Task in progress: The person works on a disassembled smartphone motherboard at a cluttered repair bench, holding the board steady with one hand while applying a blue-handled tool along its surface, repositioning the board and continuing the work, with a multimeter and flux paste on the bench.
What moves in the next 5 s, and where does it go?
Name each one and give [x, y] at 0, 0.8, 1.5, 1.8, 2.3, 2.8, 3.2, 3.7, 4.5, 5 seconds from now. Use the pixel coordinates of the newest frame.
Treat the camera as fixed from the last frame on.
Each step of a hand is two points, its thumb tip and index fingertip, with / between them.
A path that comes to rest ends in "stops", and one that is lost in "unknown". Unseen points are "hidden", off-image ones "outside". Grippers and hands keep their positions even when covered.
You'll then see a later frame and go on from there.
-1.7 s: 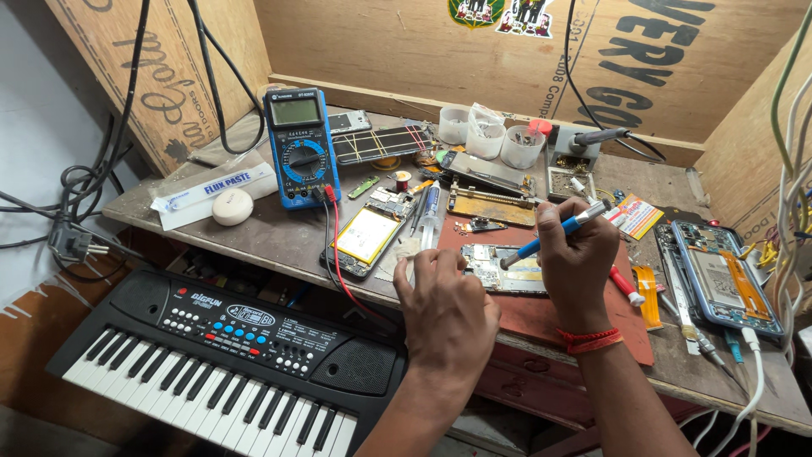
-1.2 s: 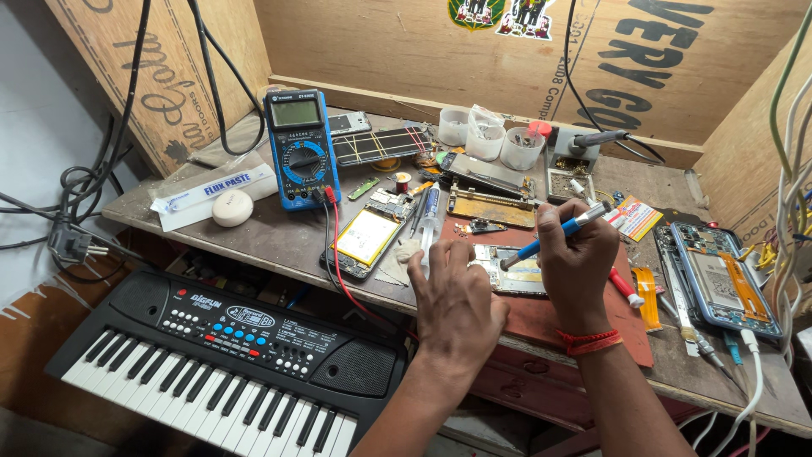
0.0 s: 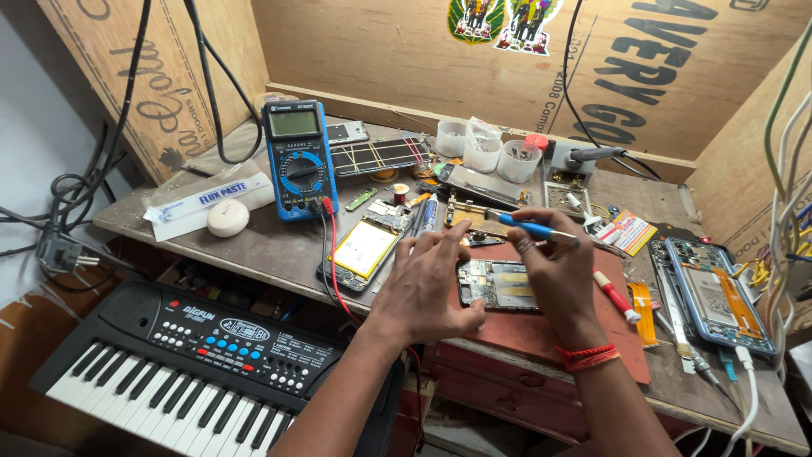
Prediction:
blue-handled brush tool: [530, 228] [513, 236] [509, 242] [506, 240] [507, 236] [525, 234] [508, 240] [510, 241] [517, 235] [551, 230]
left hand: [477, 308]/[464, 218] [485, 315]/[464, 217] [485, 311]/[465, 218] [484, 312]/[465, 219] [486, 309]/[467, 218] [491, 313]/[465, 213] stops
right hand: [512, 232]/[514, 223] [496, 242]/[501, 238] [485, 250]/[499, 242] [481, 251]/[493, 242] [485, 243]/[493, 235] [510, 230]/[508, 234] [491, 246]/[494, 237] [494, 246]/[493, 236] [504, 238]/[504, 234] [538, 223]/[540, 233]

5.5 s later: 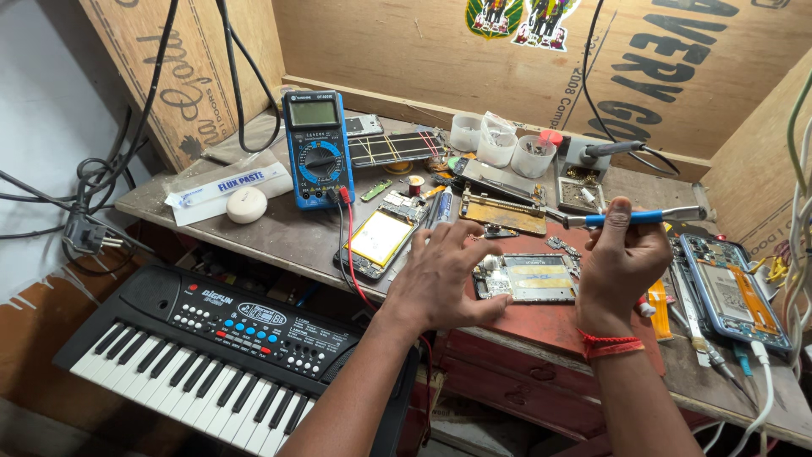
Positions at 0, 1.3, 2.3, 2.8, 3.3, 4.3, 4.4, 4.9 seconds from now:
blue-handled brush tool: [631, 218] [680, 229] [558, 229] [542, 235] [555, 229] [526, 243] stops
disassembled smartphone with exposed motherboard: [529, 278] [531, 278] [524, 279] [519, 279] [522, 278] [514, 280] stops
left hand: [502, 310]/[493, 254] [506, 310]/[492, 245] [505, 301]/[480, 254] [504, 303]/[475, 254] [507, 302]/[477, 239] [489, 294]/[475, 230] [489, 291]/[475, 224] [469, 242]/[464, 207]
right hand: [620, 197]/[606, 218] [690, 214]/[658, 216] [539, 225]/[543, 231] [521, 239]/[524, 242] [535, 222]/[535, 236] [505, 252]/[507, 243] stops

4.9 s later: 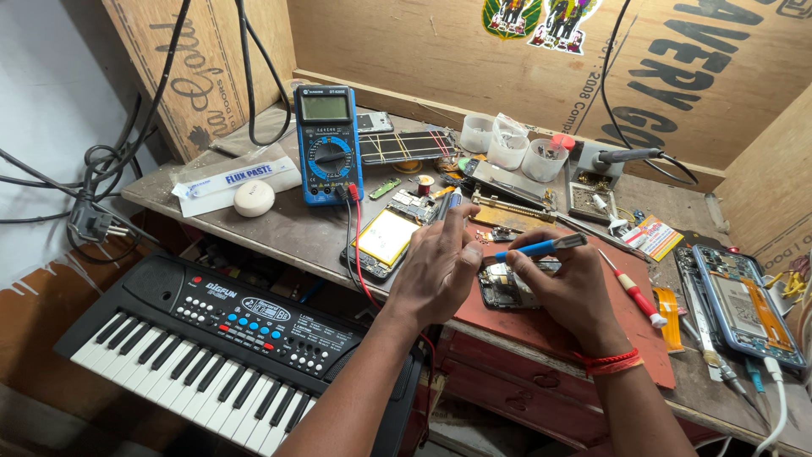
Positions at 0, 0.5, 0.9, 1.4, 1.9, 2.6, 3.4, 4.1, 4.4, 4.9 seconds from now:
blue-handled brush tool: [533, 249] [540, 249] [528, 253] [529, 249] [530, 249] [530, 249] [540, 246] [530, 251] [535, 246] [567, 232]
right hand: [510, 257]/[513, 250] [519, 257]/[517, 249] [510, 263]/[508, 257] [513, 260]/[510, 255] [513, 260]/[510, 254] [513, 260]/[510, 254] [520, 256]/[520, 252] [515, 258]/[512, 254] [515, 256]/[511, 251] [543, 228]/[546, 227]

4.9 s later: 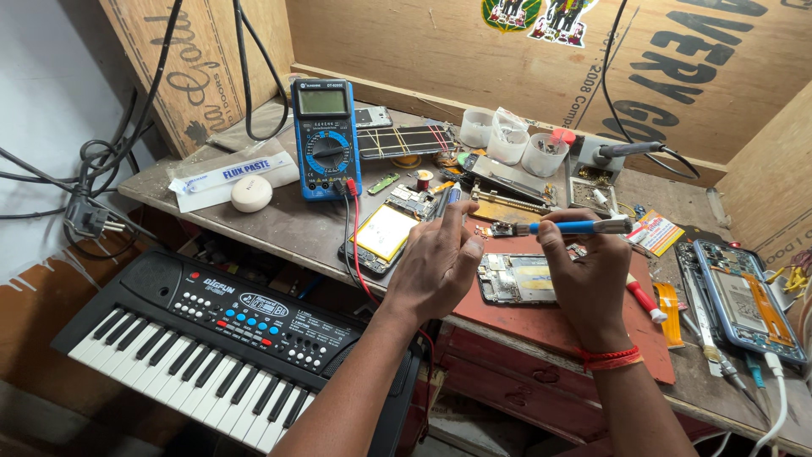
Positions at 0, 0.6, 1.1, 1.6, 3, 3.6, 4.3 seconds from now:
blue-handled brush tool: [567, 227] [586, 227] [578, 229] [559, 235] [524, 237] [526, 244] [526, 245]
left hand: [479, 238]/[472, 206] [483, 264]/[475, 208] [479, 256]/[476, 213] [478, 257]/[474, 217] [462, 245]/[467, 208] [485, 262]/[474, 258] [485, 261]/[472, 268]
right hand: [542, 223]/[545, 222] [567, 213]/[565, 230] [560, 218]/[562, 239] [539, 228]/[544, 243] [507, 235]/[512, 239] [509, 242]/[511, 245] [511, 244]/[513, 250]

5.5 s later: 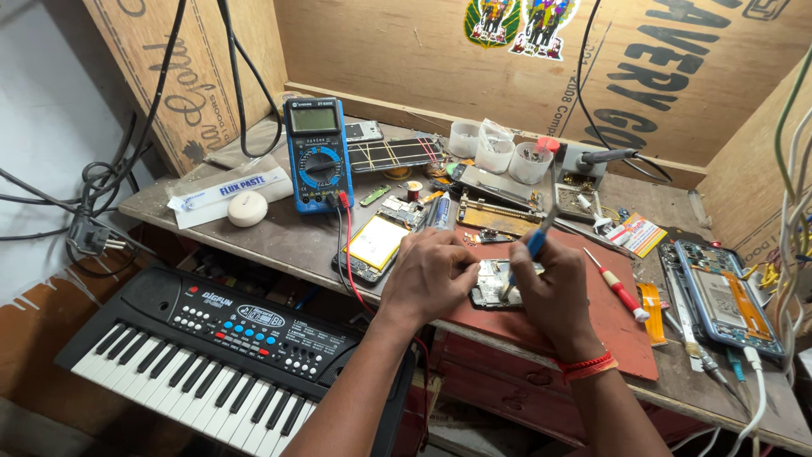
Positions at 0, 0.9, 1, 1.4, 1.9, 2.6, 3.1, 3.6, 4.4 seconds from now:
blue-handled brush tool: [533, 248] [512, 249] [524, 249] [532, 241] [576, 237] [539, 255] [555, 244] stops
right hand: [516, 242]/[515, 259] [494, 254]/[496, 261] [507, 243]/[508, 255] [513, 235]/[515, 245] [559, 214]/[557, 239] [527, 225]/[534, 251] [545, 220]/[553, 244] stops

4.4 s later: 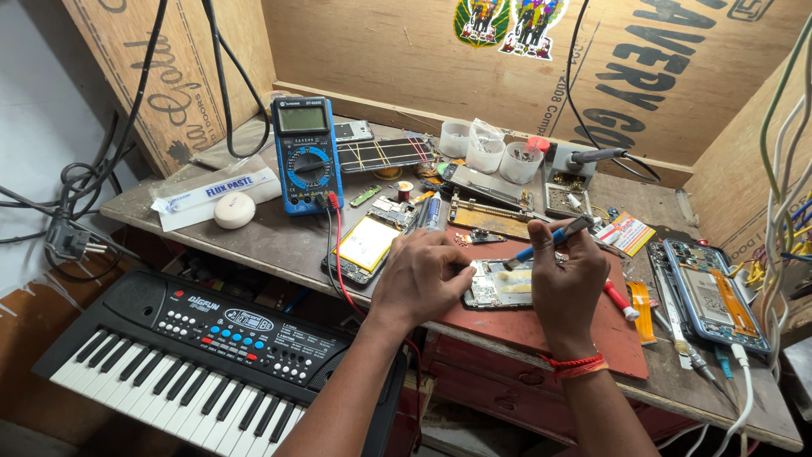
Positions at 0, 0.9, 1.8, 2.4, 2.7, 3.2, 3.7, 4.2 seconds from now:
blue-handled brush tool: [548, 242] [531, 247] [522, 249] [529, 245] [544, 235] [530, 240] [519, 242] [521, 244]
left hand: [470, 270]/[461, 270] [471, 270]/[461, 272] [471, 270]/[463, 269] [467, 262]/[461, 269] [467, 264]/[463, 268] [468, 265]/[464, 268] [469, 265]/[465, 263] [466, 266]/[466, 249]
right hand: [532, 222]/[543, 240] [526, 228]/[525, 236] [518, 229]/[513, 240] [525, 227]/[521, 239] [539, 221]/[537, 232] [522, 230]/[524, 238] [511, 235]/[512, 244] [511, 234]/[512, 243]

